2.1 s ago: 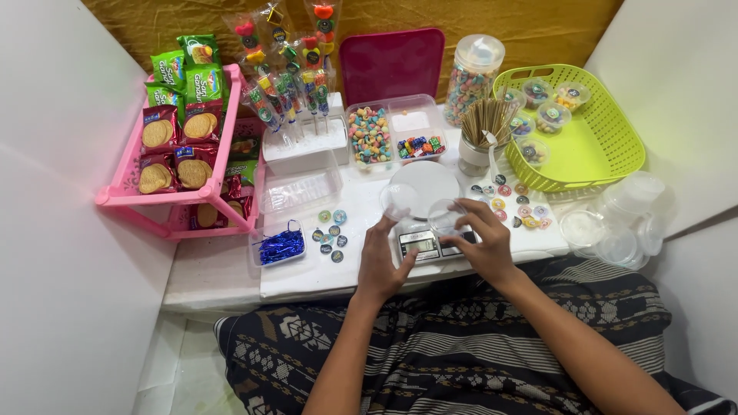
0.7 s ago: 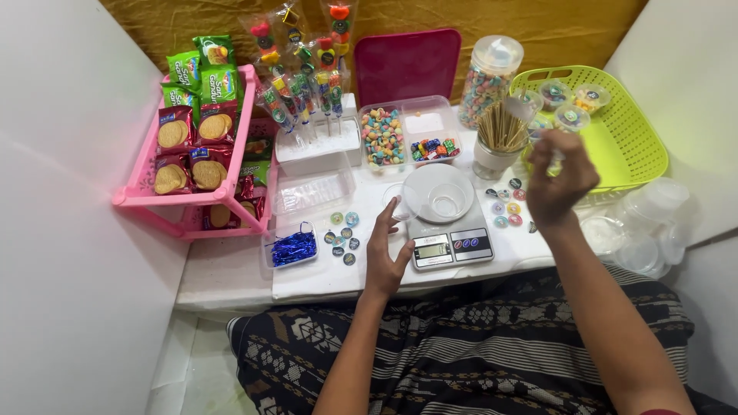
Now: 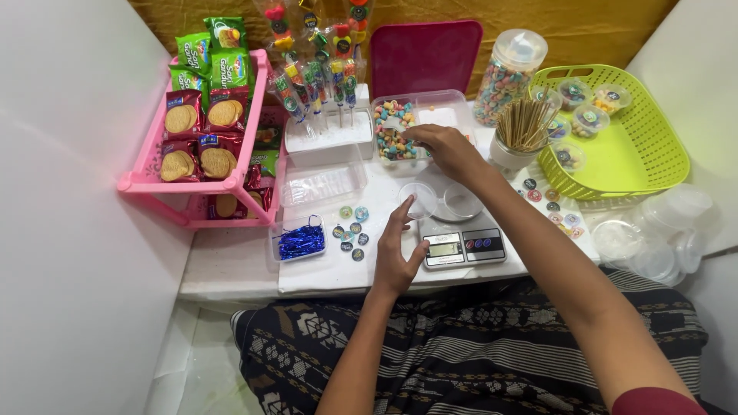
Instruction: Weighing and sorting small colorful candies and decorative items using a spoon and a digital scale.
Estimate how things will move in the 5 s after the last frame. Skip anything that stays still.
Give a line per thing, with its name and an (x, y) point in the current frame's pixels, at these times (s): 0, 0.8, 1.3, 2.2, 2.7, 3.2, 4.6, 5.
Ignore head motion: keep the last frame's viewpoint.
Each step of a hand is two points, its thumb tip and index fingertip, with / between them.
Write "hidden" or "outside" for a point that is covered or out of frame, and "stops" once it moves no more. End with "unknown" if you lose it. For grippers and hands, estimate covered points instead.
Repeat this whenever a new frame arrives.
metal spoon: (400, 128) (412, 114) (417, 130) (433, 126) (462, 133) (494, 193) (417, 134) (418, 132)
right hand: (418, 140)/(404, 139) (421, 98)/(413, 105) (416, 101)/(414, 108) (465, 105)/(451, 111) (508, 115)/(492, 119) (520, 182)/(504, 190) (414, 100)/(417, 111) (399, 119)/(397, 116)

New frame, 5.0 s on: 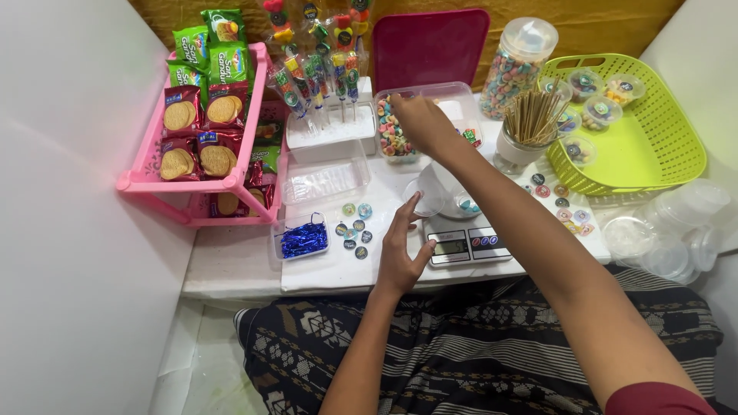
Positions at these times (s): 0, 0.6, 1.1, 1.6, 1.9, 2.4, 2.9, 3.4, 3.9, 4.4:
metal spoon: (420, 126) (421, 123) (424, 124) (424, 119) (432, 118) (509, 169) (493, 191) (492, 193) (468, 147) (420, 130)
right hand: (400, 113)/(398, 110) (424, 98)/(419, 113) (450, 95)/(439, 106) (459, 92)/(445, 101) (471, 92)/(458, 97) (563, 147)/(548, 151) (511, 179)/(497, 189) (521, 183)/(502, 188) (485, 130)/(476, 137) (425, 105)/(420, 117)

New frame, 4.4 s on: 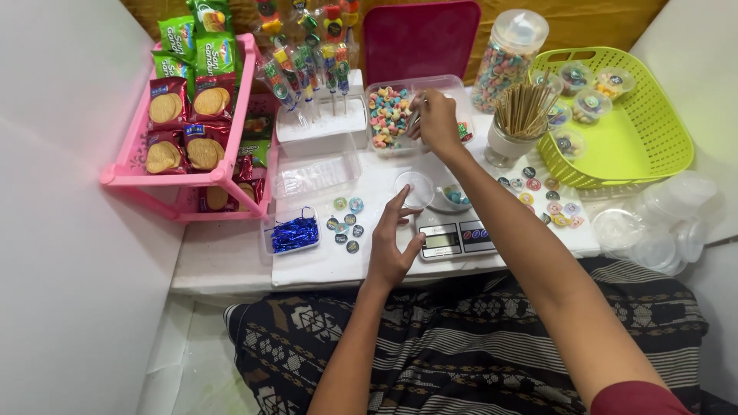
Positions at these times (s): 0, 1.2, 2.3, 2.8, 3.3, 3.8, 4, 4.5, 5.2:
metal spoon: (412, 124) (412, 128) (430, 120) (493, 164) (486, 181) (486, 183) (480, 186) (491, 185) (404, 124)
right hand: (417, 99)/(411, 112) (435, 101)/(424, 110) (473, 99)/(459, 104) (542, 145)/(524, 148) (505, 178)/(492, 184) (508, 179)/(491, 182) (501, 180)/(486, 186) (520, 181)/(503, 184) (409, 106)/(400, 113)

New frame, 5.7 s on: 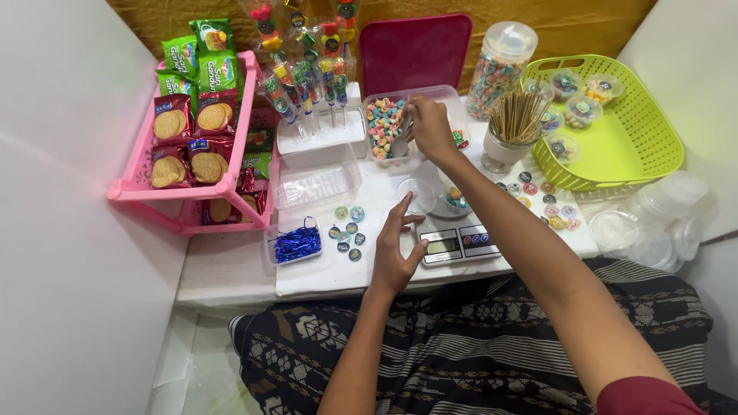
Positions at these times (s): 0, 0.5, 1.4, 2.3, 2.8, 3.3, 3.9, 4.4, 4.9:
right hand: (408, 103)/(401, 117) (411, 101)/(402, 114) (406, 103)/(403, 114) (428, 102)/(417, 112) (423, 99)/(413, 110) (411, 101)/(403, 113) (439, 114)/(426, 120) (424, 109)/(412, 120) (437, 117)/(424, 123)

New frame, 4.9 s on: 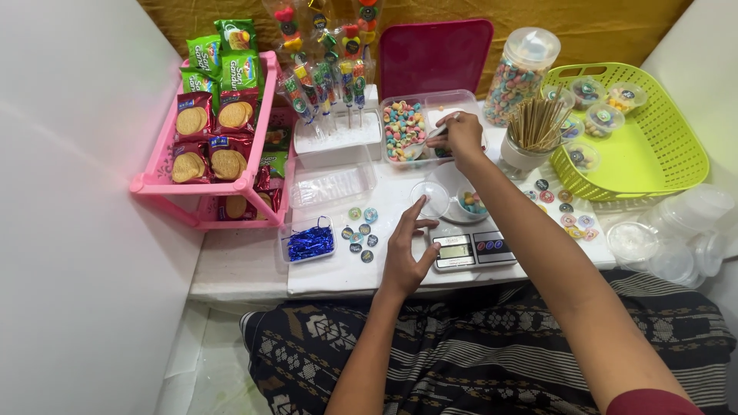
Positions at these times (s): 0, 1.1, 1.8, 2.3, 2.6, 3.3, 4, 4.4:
metal spoon: (428, 139) (503, 167) (500, 188) (479, 157) (412, 140) (416, 142) (418, 140) (422, 140)
right hand: (452, 120)/(439, 126) (548, 145)/(531, 151) (512, 177)/(499, 183) (496, 144)/(483, 150) (411, 121)/(408, 129) (436, 118)/(426, 126) (440, 123)/(426, 129) (447, 125)/(433, 129)

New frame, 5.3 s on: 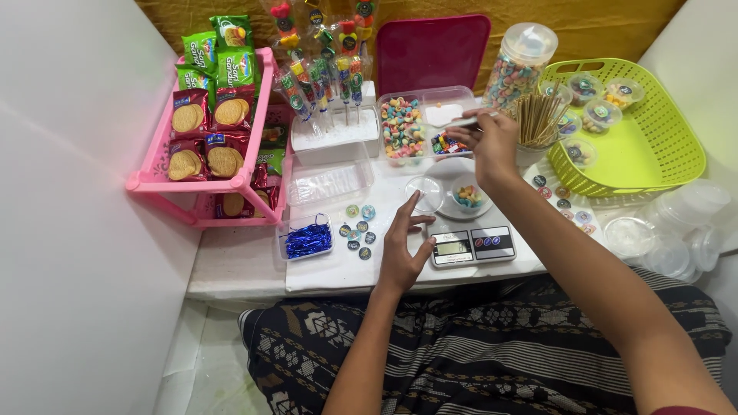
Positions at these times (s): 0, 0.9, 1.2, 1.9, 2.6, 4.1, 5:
metal spoon: (446, 126) (486, 191) (496, 185) (486, 189) (409, 128) (416, 134) (469, 138)
right hand: (484, 114)/(470, 117) (510, 189)/(494, 191) (524, 187)/(506, 187) (516, 186)/(498, 192) (405, 116)/(404, 118) (442, 117)/(428, 123) (511, 120)/(496, 123)

